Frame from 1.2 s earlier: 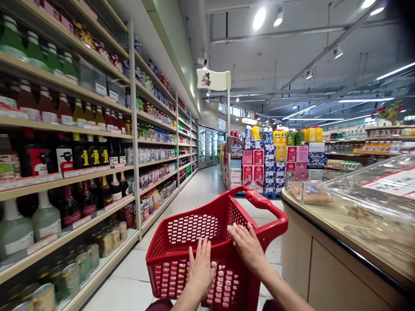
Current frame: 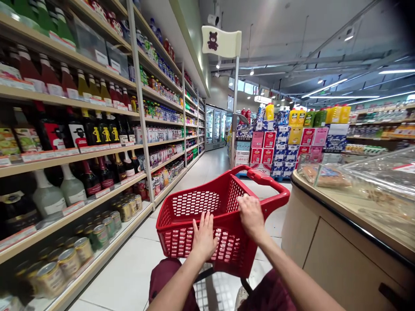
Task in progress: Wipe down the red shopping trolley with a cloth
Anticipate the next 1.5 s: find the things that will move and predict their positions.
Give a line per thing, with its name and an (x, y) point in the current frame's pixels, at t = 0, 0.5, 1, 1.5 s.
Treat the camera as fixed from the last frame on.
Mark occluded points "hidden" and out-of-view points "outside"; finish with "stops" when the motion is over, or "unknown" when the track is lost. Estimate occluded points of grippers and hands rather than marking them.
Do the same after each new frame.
small white cloth: (243, 200) (233, 202) (234, 202) (237, 200)

